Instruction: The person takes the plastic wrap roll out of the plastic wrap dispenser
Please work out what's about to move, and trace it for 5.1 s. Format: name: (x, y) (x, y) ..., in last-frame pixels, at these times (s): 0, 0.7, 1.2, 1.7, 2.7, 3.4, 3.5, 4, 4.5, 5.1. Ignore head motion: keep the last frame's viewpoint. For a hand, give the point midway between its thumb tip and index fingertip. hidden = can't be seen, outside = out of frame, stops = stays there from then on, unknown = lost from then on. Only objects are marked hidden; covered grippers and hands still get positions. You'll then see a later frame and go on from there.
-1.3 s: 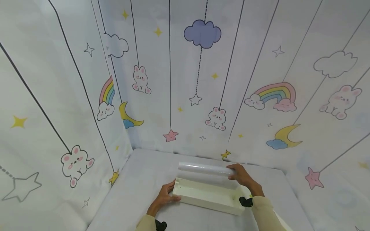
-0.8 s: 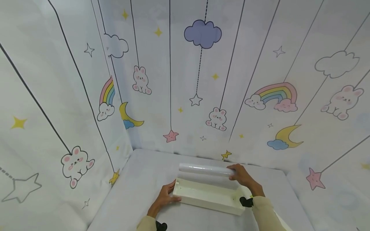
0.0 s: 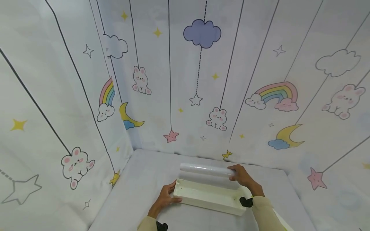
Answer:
plastic wrap roll: (208, 170) (208, 170) (208, 172) (209, 172) (208, 176) stops
right hand: (230, 176) (229, 176) (230, 178) (230, 178) (229, 181) (228, 183) stops

